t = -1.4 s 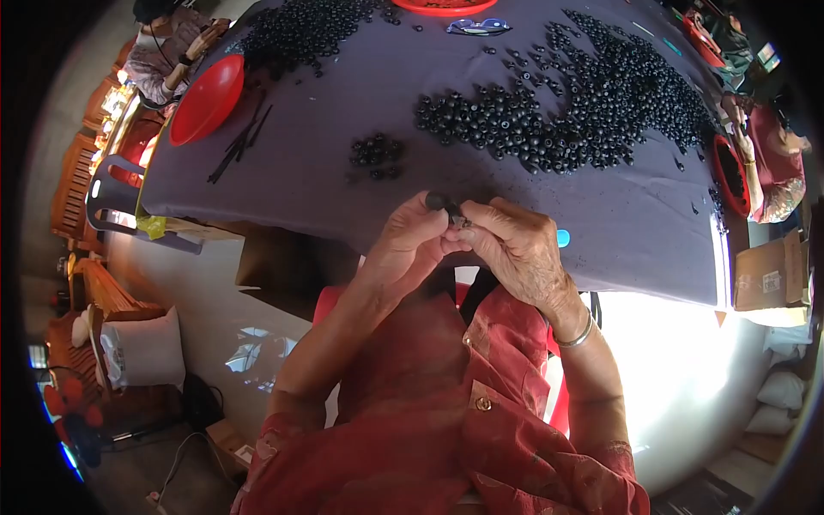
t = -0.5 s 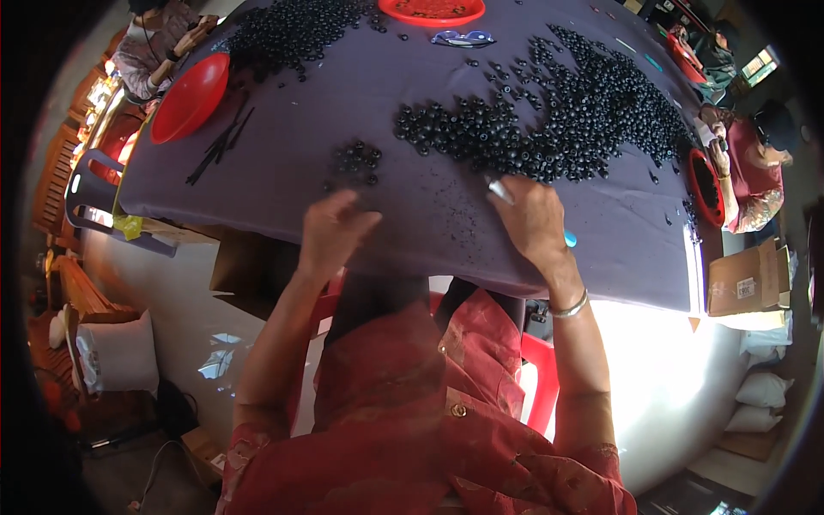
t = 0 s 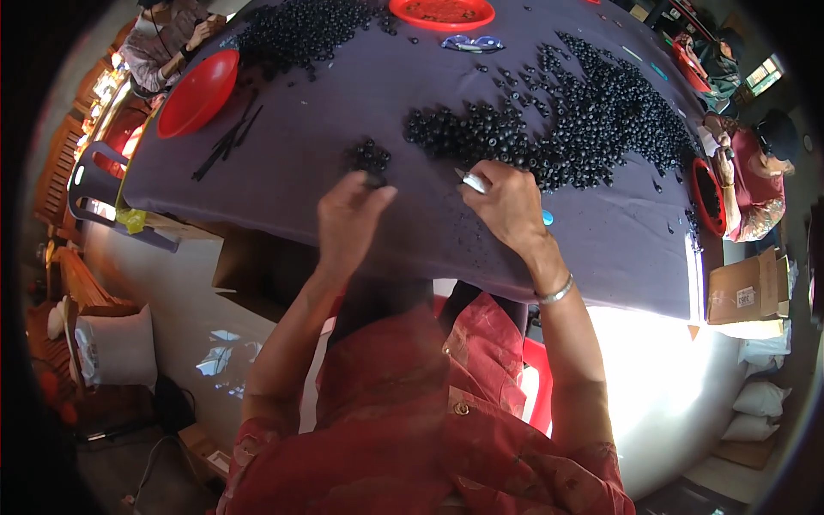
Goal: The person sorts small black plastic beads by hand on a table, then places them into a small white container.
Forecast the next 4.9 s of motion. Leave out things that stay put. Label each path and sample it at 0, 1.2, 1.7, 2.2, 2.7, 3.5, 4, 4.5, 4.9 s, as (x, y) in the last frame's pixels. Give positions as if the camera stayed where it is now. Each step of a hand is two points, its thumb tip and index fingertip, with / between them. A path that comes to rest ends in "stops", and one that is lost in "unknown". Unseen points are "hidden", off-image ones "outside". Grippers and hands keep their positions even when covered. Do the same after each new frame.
small knife with blue handle and white wrap: (476, 183) (485, 250) (452, 250) (447, 243) (445, 217) (477, 224) (511, 186) (488, 251) (482, 259)
black plastic bead: hidden (445, 250) (432, 235) (434, 235) (443, 245) (434, 243) hidden hidden hidden
left hand: (390, 193)/(385, 186) (439, 244)/(444, 237) (420, 227)/(422, 220) (420, 228)/(426, 220) (444, 243)/(451, 236) (425, 241)/(431, 222) (371, 183)/(359, 174) (444, 244)/(447, 224) (443, 250)/(449, 229)
right hand: (470, 188)/(478, 177) (447, 257)/(448, 246) (446, 259)/(450, 228) (446, 256)/(448, 228) (449, 227)/(454, 209) (477, 225)/(491, 229) (504, 187)/(515, 185) (457, 254)/(463, 236) (441, 270)/(451, 248)

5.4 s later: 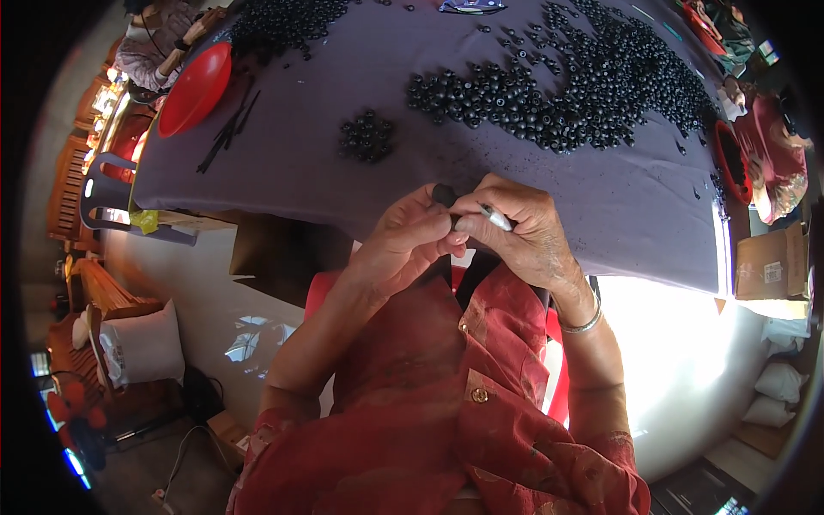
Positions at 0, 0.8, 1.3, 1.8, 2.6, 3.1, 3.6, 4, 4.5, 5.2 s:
small knife with blue handle and white wrap: (500, 220) (460, 219) (457, 200) (476, 227) (561, 138) (497, 228) (494, 231) (496, 231) (509, 210) (465, 230)
black plastic bead: (455, 223) (443, 210) (455, 223) hidden hidden hidden hidden hidden hidden hidden
black plastic bead: hidden hidden hidden hidden hidden (472, 218) (466, 230) (459, 229) (450, 221) (444, 214)
left hand: (445, 218)/(452, 203) (424, 200)/(428, 191) (450, 211)/(461, 195) (443, 228)/(456, 210) (379, 161)/(369, 151) (456, 209)/(465, 193) (450, 222)/(453, 192) (451, 226)/(455, 203) (441, 211)/(448, 195) (435, 209)/(439, 177)
right hand: (459, 228)/(458, 214) (455, 233)/(458, 197) (460, 213)/(461, 187) (453, 234)/(450, 220) (549, 148)/(559, 138) (461, 228)/(475, 203) (453, 245)/(459, 218) (452, 246)/(457, 226) (478, 210)/(479, 191) (461, 247)/(460, 202)

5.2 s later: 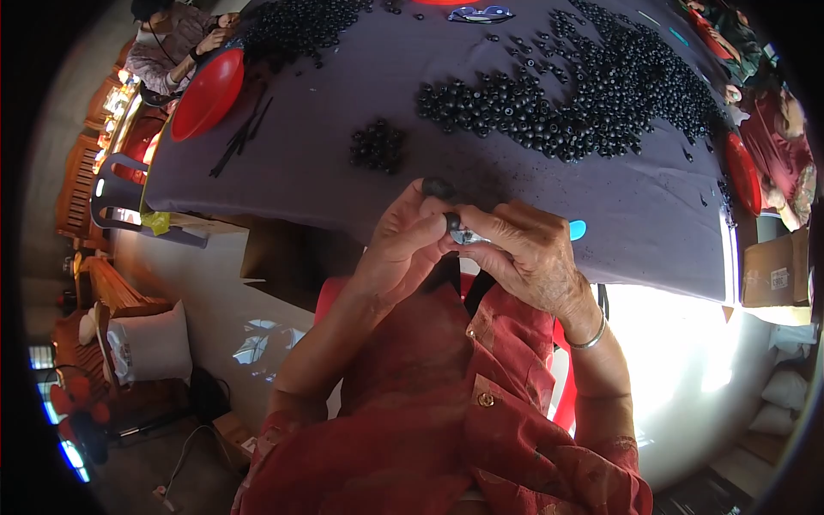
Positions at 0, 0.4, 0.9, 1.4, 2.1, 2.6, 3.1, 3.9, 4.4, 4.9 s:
small knife with blue handle and white wrap: (472, 237) (475, 236) (474, 233) (472, 230) (504, 231) (498, 207) (553, 153) (510, 240) (510, 226) (501, 238)
black plastic bead: (452, 221) (455, 222) (456, 219) (457, 219) (473, 230) (456, 226) hidden hidden hidden hidden
left hand: (443, 216)/(447, 185) (440, 220)/(446, 193) (442, 216)/(442, 201) (443, 212)/(443, 198) (463, 228)/(470, 204) (448, 218)/(446, 199) (392, 164)/(380, 157) (459, 224)/(469, 213) (459, 229)/(466, 220) (454, 227)/(464, 199)
right hand: (468, 253)/(467, 210) (469, 249)/(468, 209) (470, 245)/(469, 206) (470, 240)/(470, 206) (475, 240)/(471, 221) (500, 214)/(512, 212) (541, 160)/(549, 148) (470, 246)/(474, 226) (469, 234)/(467, 230) (462, 251)/(466, 222)

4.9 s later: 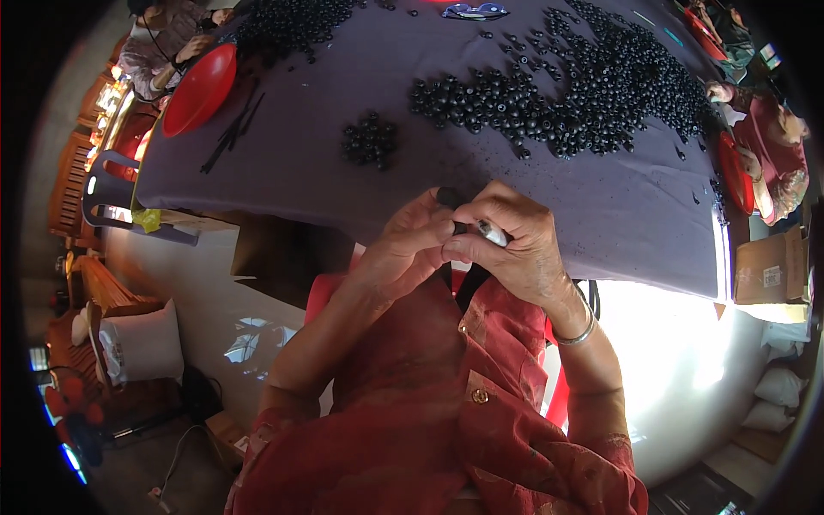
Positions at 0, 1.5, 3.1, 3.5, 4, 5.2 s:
small knife with blue handle and white wrap: (493, 233) (478, 243) (502, 226) (543, 155) (497, 230) (510, 213)
black plastic bead: hidden hidden hidden hidden (476, 222) (458, 226)
left hand: (446, 222)/(456, 194) (436, 222)/(444, 189) (453, 234)/(463, 206) (377, 158)/(363, 150) (462, 221)/(461, 207) (444, 218)/(450, 208)
right hand: (454, 245)/(458, 217) (465, 255)/(468, 215) (474, 221)/(478, 218) (531, 161)/(542, 152) (475, 229)/(484, 216) (474, 218)/(473, 207)

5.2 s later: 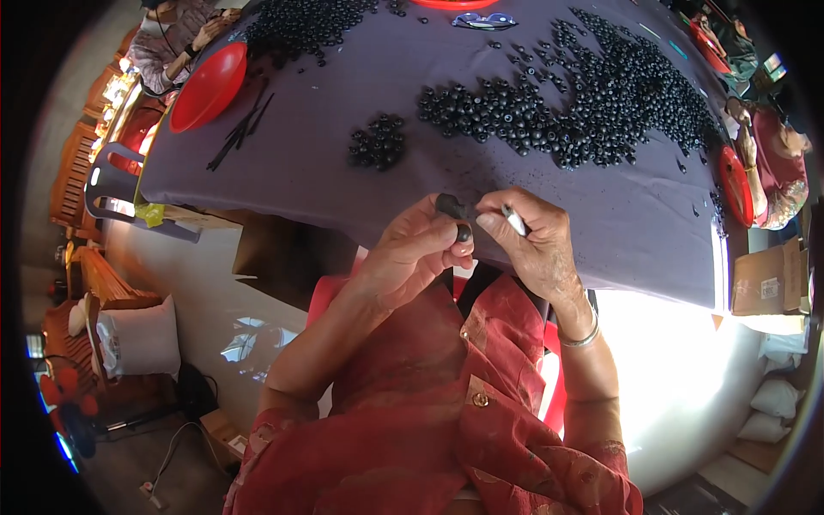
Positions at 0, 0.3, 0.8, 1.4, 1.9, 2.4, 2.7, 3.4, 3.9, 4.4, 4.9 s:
small knife with blue handle and white wrap: (515, 221) (476, 238) (469, 236) (468, 232) (505, 210) (492, 233) (537, 159) (508, 228) (502, 231) (481, 235) (472, 236)
black plastic bead: (463, 233) (452, 221) (452, 222) (454, 223) (462, 229) (461, 242) hidden hidden hidden hidden hidden
black plastic bead: hidden hidden hidden hidden hidden hidden hidden (471, 222) (463, 233) (448, 222) (447, 224)
left hand: (450, 225)/(456, 215) (439, 214)/(444, 206) (438, 216)/(441, 212) (440, 218)/(446, 211) (449, 223)/(452, 217) (452, 232)/(459, 225) (401, 182)/(393, 180) (460, 216)/(466, 204) (456, 224)/(463, 216) (434, 213)/(437, 207) (436, 217)/(434, 211)
right hand: (479, 226)/(478, 215) (471, 246)/(471, 213) (463, 249)/(469, 217) (460, 247)/(470, 215) (491, 219)/(494, 197) (466, 231)/(468, 235) (524, 170)/(538, 163) (471, 233)/(471, 211) (462, 240)/(465, 226) (467, 243)/(473, 213) (458, 245)/(469, 224)

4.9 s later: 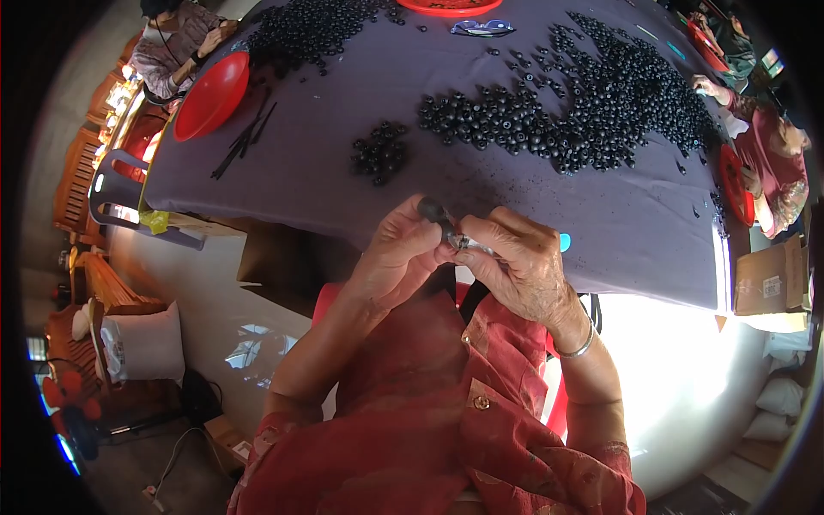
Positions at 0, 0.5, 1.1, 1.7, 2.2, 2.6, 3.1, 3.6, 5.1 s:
small knife with blue handle and white wrap: (471, 243) (468, 208) (480, 245) (512, 148) (485, 252) (501, 252) (499, 253) (511, 235) (492, 242)
left hand: (436, 225)/(434, 220) (466, 250)/(475, 231) (450, 244)/(454, 231) (382, 175)/(370, 165) (458, 232)/(458, 219) (454, 240)/(461, 212) (455, 237)/(463, 219) (441, 229)/(451, 212) (453, 229)/(461, 219)
right hand: (458, 252)/(469, 231) (471, 222)/(472, 202) (455, 247)/(466, 251) (505, 157)/(516, 149) (472, 242)/(472, 223) (459, 260)/(462, 235) (459, 256)/(462, 237) (479, 239)/(477, 215) (467, 245)/(469, 232)

